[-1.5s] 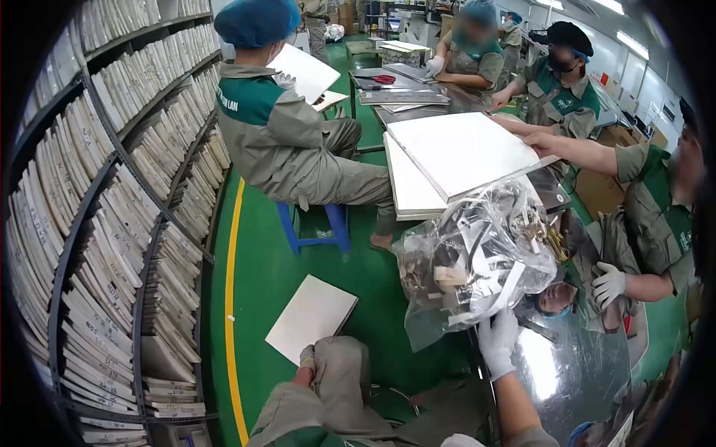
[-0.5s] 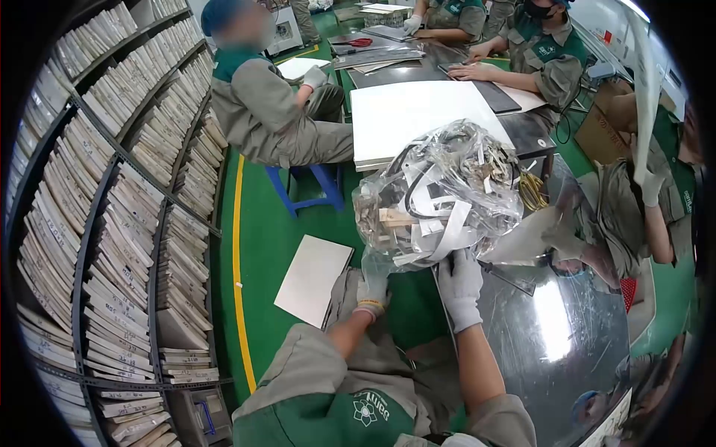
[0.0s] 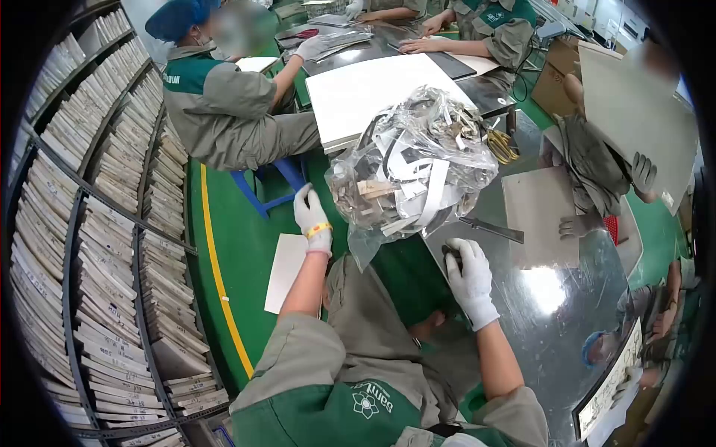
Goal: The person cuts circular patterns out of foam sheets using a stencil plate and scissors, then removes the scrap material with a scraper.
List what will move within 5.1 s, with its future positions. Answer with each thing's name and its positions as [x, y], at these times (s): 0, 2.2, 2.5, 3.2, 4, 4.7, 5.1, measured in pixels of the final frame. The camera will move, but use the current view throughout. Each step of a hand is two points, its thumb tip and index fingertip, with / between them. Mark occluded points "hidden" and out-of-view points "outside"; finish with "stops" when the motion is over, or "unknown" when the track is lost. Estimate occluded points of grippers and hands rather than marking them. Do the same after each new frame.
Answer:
large white cardboard folder: [638, 117] hidden [550, 125] [535, 276] [538, 273] [526, 294] [532, 302]

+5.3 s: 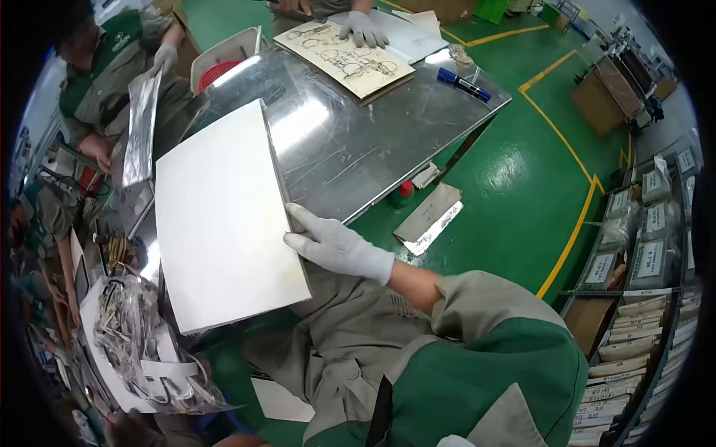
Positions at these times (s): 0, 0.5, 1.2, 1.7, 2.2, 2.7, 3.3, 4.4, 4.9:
large white cardboard folder: [227, 220] [225, 224] [225, 224] [225, 224] [235, 228] [265, 210] [273, 154] [402, 19] [165, 297]
narrow circle stencil plate in labeled paper sleeve: hidden hidden hidden hidden hidden hidden hidden [254, 252] [240, 266]
left hand: [155, 440]/[133, 407] outside outside/[200, 445] [170, 376]/[135, 360] [201, 311]/[178, 311] [211, 327]/[211, 314] [284, 298]/[299, 241] [245, 265]/[218, 262] [217, 430]/[191, 417]

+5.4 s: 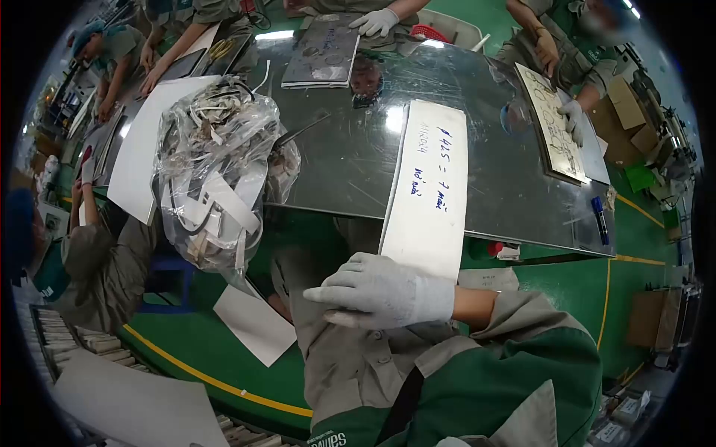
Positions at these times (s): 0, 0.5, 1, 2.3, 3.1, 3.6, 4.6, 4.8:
large white cardboard folder: [134, 402] [233, 338] [261, 324] stops
narrow circle stencil plate in labeled paper sleeve: [427, 196] [410, 203] [399, 203] [463, 148] [421, 148] [419, 156] stops
left hand: [198, 437]/[182, 444] [262, 360]/[253, 358] [291, 300]/[283, 290] [388, 217]/[394, 215] [423, 198]/[422, 182] [415, 192]/[416, 180] [419, 194]/[416, 182] [412, 192]/[411, 181]
right hand: [336, 313]/[311, 290] [410, 257]/[397, 237] [401, 289]/[384, 251] [515, 202]/[507, 184] [447, 203]/[442, 189] [519, 192]/[510, 178] stops

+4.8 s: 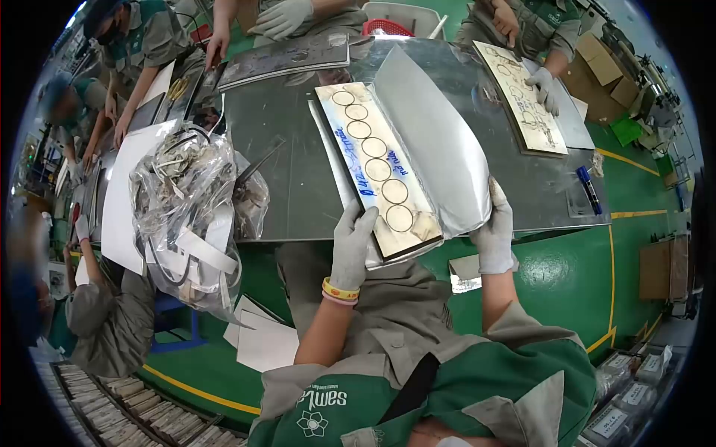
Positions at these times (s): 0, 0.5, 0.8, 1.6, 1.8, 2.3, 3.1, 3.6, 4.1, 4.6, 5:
narrow circle stencil plate in labeled paper sleeve: [378, 168] [375, 169] [370, 169] [386, 158] [384, 155] [387, 159] [383, 194] [384, 191] [375, 190] [379, 187] [381, 188]
left hand: [371, 209]/[371, 195] [353, 207]/[369, 192] [338, 206]/[366, 195] [374, 248]/[370, 219] [375, 249]/[371, 221] [375, 251]/[370, 222] [356, 231]/[368, 218] [354, 234]/[348, 201] [358, 235]/[347, 207] [355, 235]/[343, 205] [362, 237]/[337, 205]
right hand: [493, 180]/[479, 169] [474, 186]/[459, 175] [456, 196]/[444, 186] [478, 194]/[462, 184] [468, 190]/[455, 158] [454, 185]/[427, 164] [421, 203]/[420, 173] [430, 195]/[426, 173] [411, 262]/[431, 194] [467, 234]/[460, 216] [474, 233]/[463, 218]

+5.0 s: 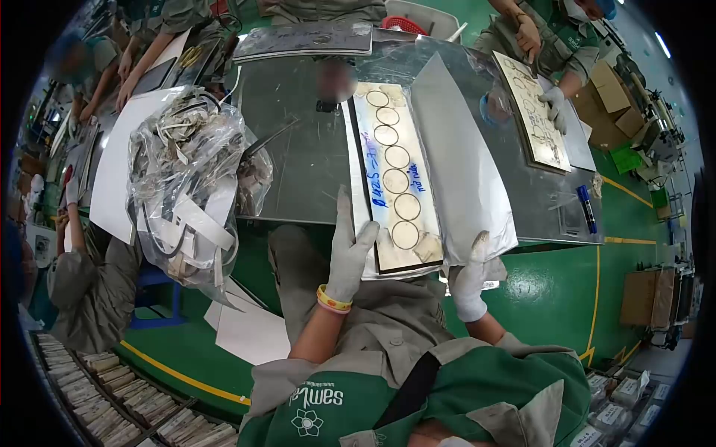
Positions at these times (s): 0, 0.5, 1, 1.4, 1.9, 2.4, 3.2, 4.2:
large white cardboard folder: [253, 332] [253, 332] [253, 332] [253, 332] [253, 332] [253, 332] [263, 333] [227, 348]
narrow circle stencil plate in labeled paper sleeve: [395, 179] [394, 178] [395, 179] [423, 178] [397, 195] [213, 197] [252, 327] [236, 323]
left hand: [373, 225]/[348, 190] [365, 225]/[367, 204] [367, 229]/[369, 206] [427, 264]/[431, 226] [378, 247]/[376, 218] [246, 301]/[253, 281] [294, 312]/[290, 312] [248, 337]/[243, 335]
right hand: [481, 234]/[469, 219] [475, 239]/[468, 223] [463, 246]/[456, 227] [453, 276]/[425, 239] [439, 295]/[430, 259] [329, 308]/[324, 287] [259, 304]/[265, 287] [242, 309]/[244, 288]

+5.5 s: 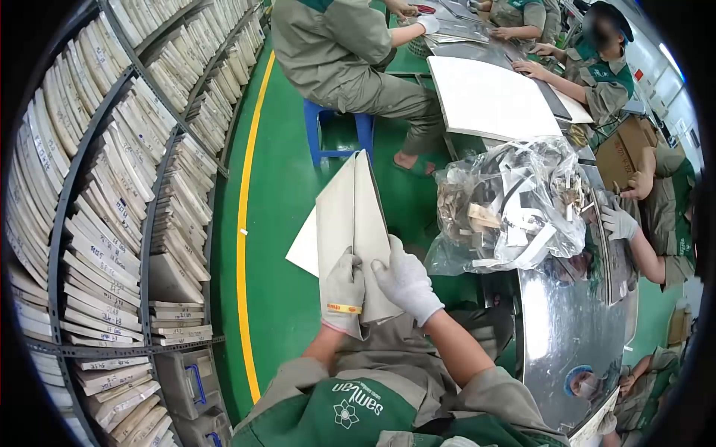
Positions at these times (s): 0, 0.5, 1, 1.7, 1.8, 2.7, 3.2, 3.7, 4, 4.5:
large white cardboard folder: [345, 235] [337, 224] [336, 222] [341, 253] [341, 253] [341, 253] [341, 253] [341, 253] [341, 253] hidden
narrow circle stencil plate in labeled paper sleeve: [373, 229] [343, 223] [342, 221] hidden hidden hidden hidden hidden hidden hidden
large white cardboard folder: [492, 101] [492, 101] [492, 101] [492, 101] [492, 101] [494, 57] [609, 145] [564, 394] [578, 406] [614, 432]
left hand: [353, 265]/[353, 258] [336, 255]/[335, 253] [326, 240]/[330, 233] [406, 152]/[403, 150] [429, 121]/[429, 124] [462, 85]/[447, 74] [517, 246]/[502, 164] [497, 366]/[524, 364] outside outside
right hand: [375, 265]/[390, 238] [344, 253]/[346, 229] [399, 291]/[401, 271] [569, 314]/[574, 304] [570, 315]/[574, 307] [568, 316]/[570, 308] [658, 381]/[667, 342] [603, 438]/[610, 422] [594, 436]/[612, 424] [587, 444]/[603, 437]

